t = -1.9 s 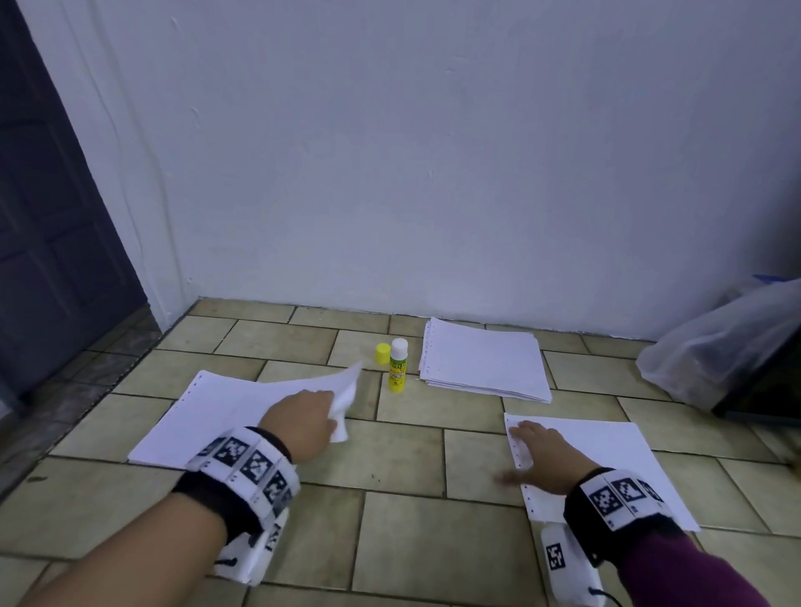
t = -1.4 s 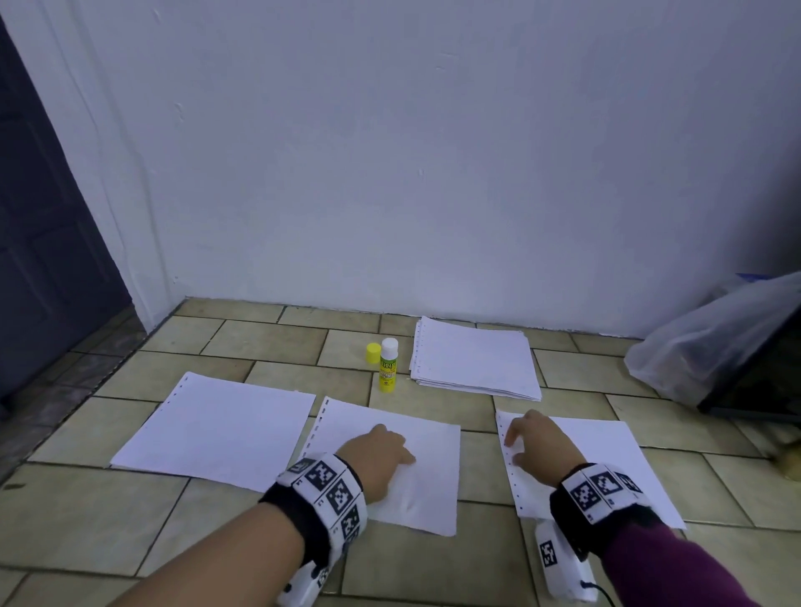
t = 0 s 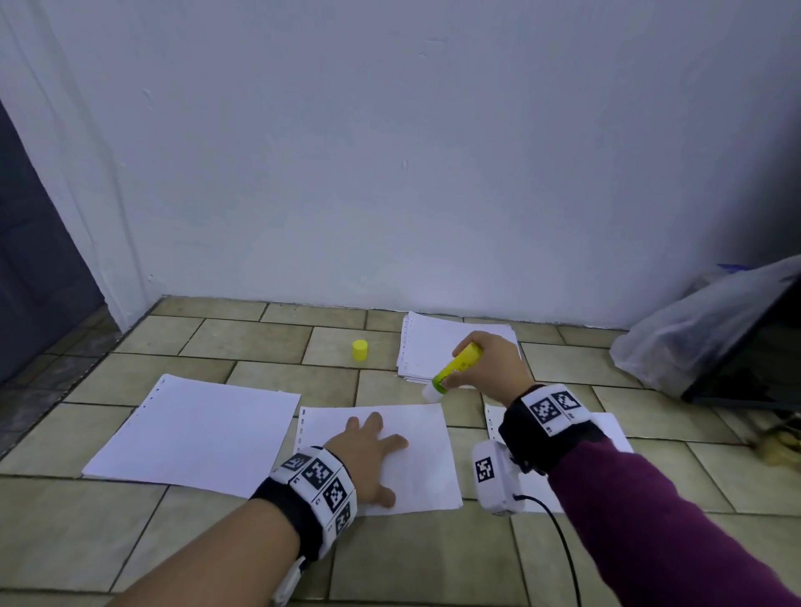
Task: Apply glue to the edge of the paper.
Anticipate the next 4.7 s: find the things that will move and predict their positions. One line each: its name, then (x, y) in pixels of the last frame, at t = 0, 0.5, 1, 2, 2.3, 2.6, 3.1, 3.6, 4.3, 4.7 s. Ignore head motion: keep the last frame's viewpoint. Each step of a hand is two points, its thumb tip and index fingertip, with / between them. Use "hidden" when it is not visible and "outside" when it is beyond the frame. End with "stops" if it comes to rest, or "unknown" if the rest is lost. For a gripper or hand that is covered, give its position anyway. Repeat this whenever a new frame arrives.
yellow glue stick: (453, 370) (442, 403) (462, 440) (404, 380) (426, 410) (458, 452) (469, 412) (433, 389) (453, 440) (464, 404)
white perforated paper sheet: (379, 458) (376, 458) (379, 465) (389, 481) (392, 479) (394, 480) (392, 485) (375, 477) (377, 478) (367, 496)
left hand: (394, 501)/(406, 441) (391, 499)/(405, 437) (371, 463)/(401, 435) (388, 481)/(381, 422) (387, 482)/(381, 428) (383, 477)/(397, 434) (371, 494)/(400, 453) (377, 483)/(386, 434) (373, 481)/(388, 435) (378, 500)/(387, 443)
right hand: (442, 382)/(456, 357) (442, 404)/(438, 388) (457, 449)/(451, 425) (404, 387)/(401, 370) (428, 415)/(417, 397) (465, 456)/(445, 441) (469, 415)/(469, 402) (432, 396)/(429, 377) (455, 443)/(443, 422) (465, 404)/(467, 394)

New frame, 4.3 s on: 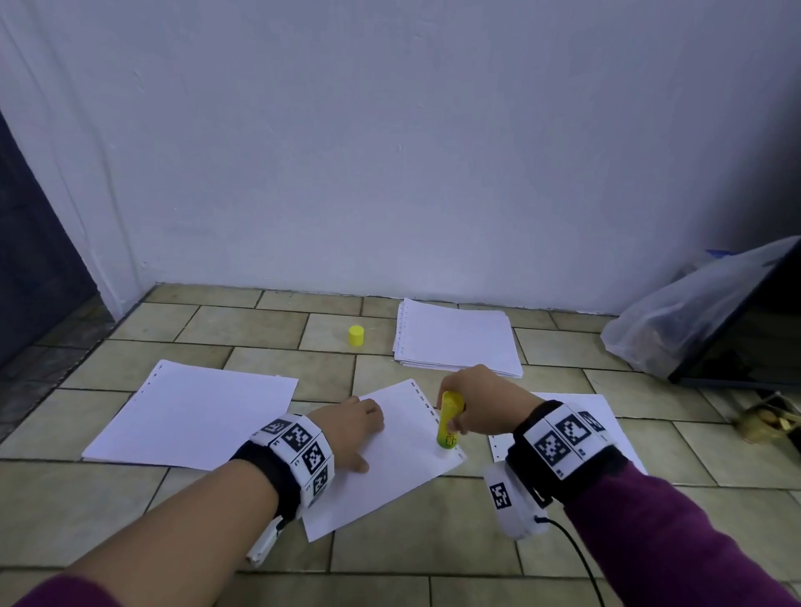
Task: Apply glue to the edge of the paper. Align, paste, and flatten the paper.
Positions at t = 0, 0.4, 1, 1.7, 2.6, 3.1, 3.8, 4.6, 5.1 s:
yellow glue stick: (449, 419) (459, 384) (398, 368) (458, 430) (413, 363) (380, 349) stops
white perforated paper sheet: (376, 456) (366, 473) (386, 460) (392, 463) (396, 443) stops
white perforated paper sheet: (569, 441) (569, 441) (569, 441) (569, 441) (569, 441) (569, 441) (569, 441) (581, 426) (476, 436)
left hand: (371, 461)/(385, 417) (376, 479)/(384, 425) (376, 458)/(366, 409) (377, 458)/(368, 410) (338, 452)/(350, 402) (340, 451)/(346, 396) (342, 451)/(347, 397) (345, 467)/(347, 401) (345, 469)/(348, 401)
right hand: (451, 422)/(439, 402) (460, 385)/(462, 376) (398, 373)/(396, 357) (461, 434)/(447, 416) (404, 378)/(414, 362) (378, 356)/(386, 342) (498, 431)/(513, 394) (572, 391)/(560, 392) (429, 412)/(428, 400)

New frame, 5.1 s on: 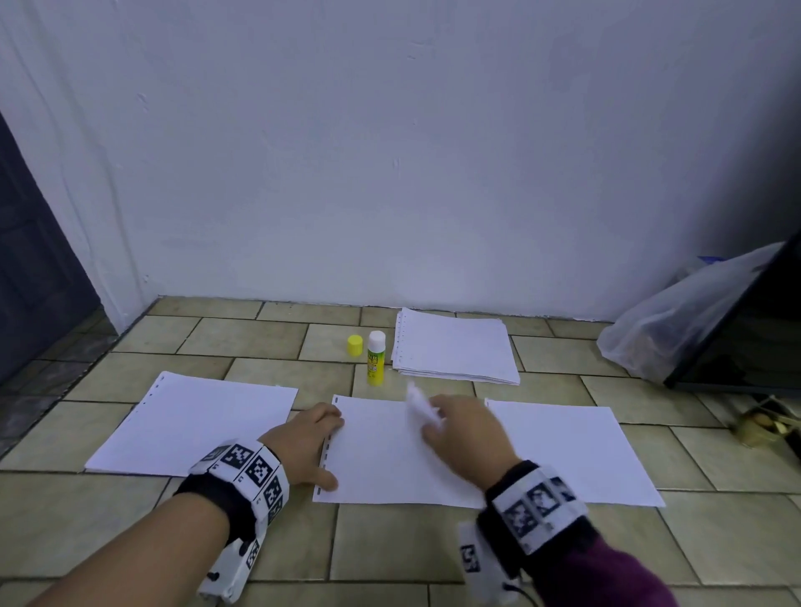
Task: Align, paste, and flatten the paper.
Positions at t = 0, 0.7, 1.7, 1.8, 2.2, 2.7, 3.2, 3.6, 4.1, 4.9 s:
white perforated paper sheet: (469, 441) (407, 443) (404, 444) (404, 444) (402, 443) (400, 450) stops
left hand: (344, 478)/(346, 410) (328, 480)/(333, 427) (328, 481)/(334, 429) (328, 481)/(334, 428) (315, 486)/(331, 424) (313, 491)/(334, 420) (327, 498)/(333, 420) stops
right hand: (426, 419)/(425, 407) (345, 461)/(356, 423) (336, 466)/(356, 430) (334, 468)/(355, 430) (331, 458)/(355, 431) (350, 464)/(357, 428) (349, 478)/(358, 429) (349, 485)/(358, 429) stops

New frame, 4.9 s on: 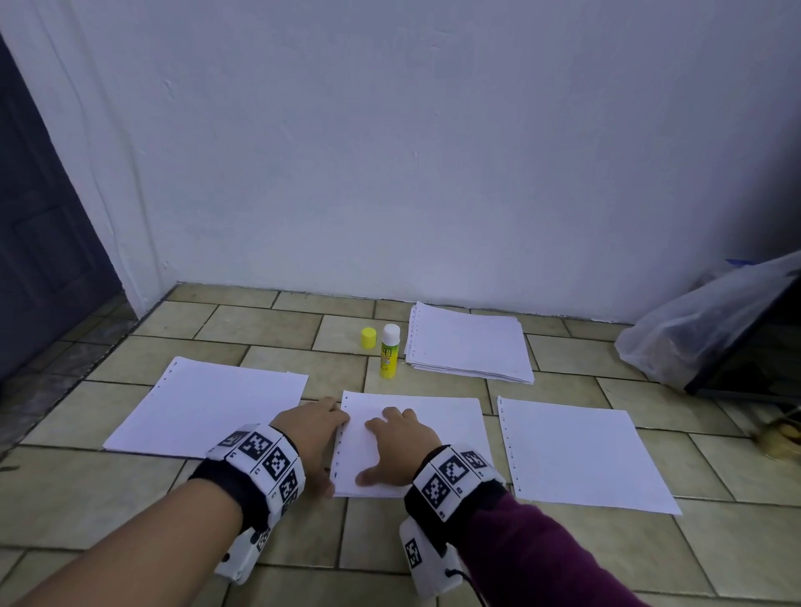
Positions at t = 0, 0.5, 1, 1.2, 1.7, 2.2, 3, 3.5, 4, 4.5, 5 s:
white perforated paper sheet: (412, 444) (410, 446) (411, 446) (411, 446) (406, 465) (397, 494) (407, 480) (401, 480) (410, 454) (406, 455) (403, 467)
left hand: (335, 486)/(348, 409) (354, 466)/(349, 412) (352, 465)/(348, 404) (351, 466)/(351, 398) (363, 466)/(330, 427) (373, 471)/(373, 440) (361, 478)/(349, 408) (369, 448)/(360, 414) (351, 471)/(340, 407) (350, 472)/(339, 409) (366, 454)/(348, 412)
right hand: (356, 476)/(370, 423) (376, 453)/(370, 418) (356, 460)/(360, 398) (389, 455)/(420, 402) (429, 470)/(451, 411) (381, 474)/(402, 427) (404, 433)/(416, 396) (399, 447)/(387, 413) (352, 464)/(346, 407) (420, 446)/(431, 399) (425, 460)/(430, 414)

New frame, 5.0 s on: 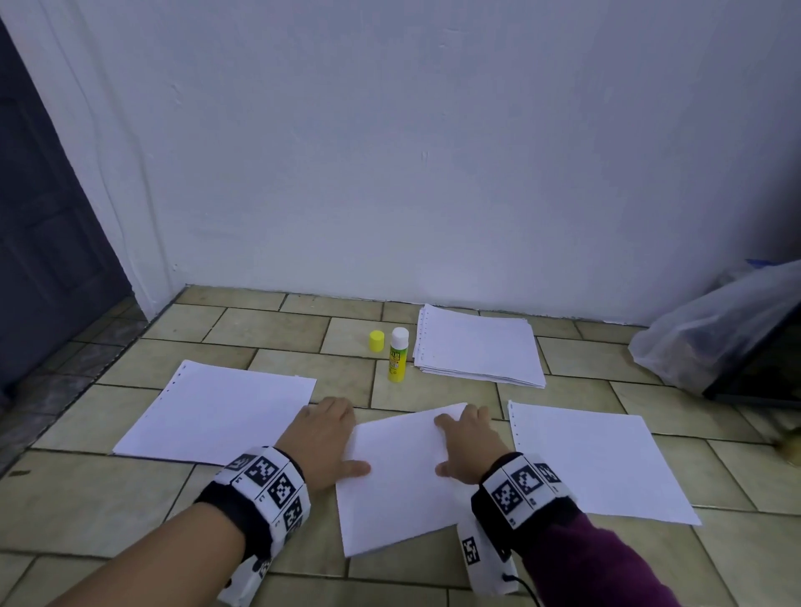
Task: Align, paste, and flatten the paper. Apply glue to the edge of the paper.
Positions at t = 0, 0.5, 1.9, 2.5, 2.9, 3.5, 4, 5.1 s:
white perforated paper sheet: (413, 473) (416, 473) (401, 462) (406, 461) (410, 462) (424, 450) (508, 325) (472, 340)
left hand: (375, 460)/(356, 417) (381, 479)/(370, 412) (347, 506)/(343, 404) (349, 506)/(339, 404) (349, 507)/(341, 404) (357, 483)/(338, 405) (349, 488)/(341, 397) (347, 427)/(353, 393)
right hand: (435, 466)/(439, 419) (380, 471)/(373, 410) (420, 467)/(424, 402) (442, 463)/(467, 371) (452, 456)/(467, 398) (476, 458)/(464, 436) (561, 358)/(551, 330) (504, 359)/(511, 350)

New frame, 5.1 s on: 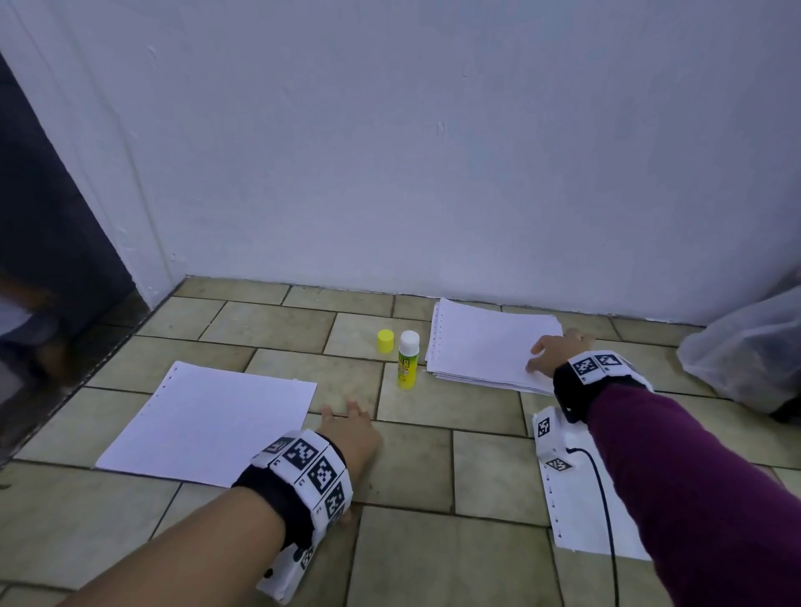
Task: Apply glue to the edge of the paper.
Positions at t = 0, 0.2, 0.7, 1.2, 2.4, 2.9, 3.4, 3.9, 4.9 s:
yellow glue stick: (408, 359) (408, 359) (408, 359) (408, 359) (408, 359) (408, 359) (408, 361) (439, 382) (459, 383)
white perforated paper sheet: (210, 423) (210, 423) (210, 423) (209, 423) (400, 490) (405, 477) (398, 476) (403, 476) (402, 470)
left hand: (349, 442)/(358, 402) (349, 448)/(358, 401) (343, 512)/(358, 404) (293, 461)/(272, 405) (434, 508)/(420, 485) (406, 506)/(434, 454) (406, 502)/(414, 462) (407, 503)/(433, 450) (414, 495)/(429, 437)
right hand: (530, 363)/(538, 352) (529, 347)/(552, 334) (513, 575)/(543, 433) (511, 568)/(544, 439) (541, 459)/(536, 437) (512, 414)/(512, 408) (396, 372)/(413, 353) (436, 392)/(441, 375) (461, 387)/(457, 369)

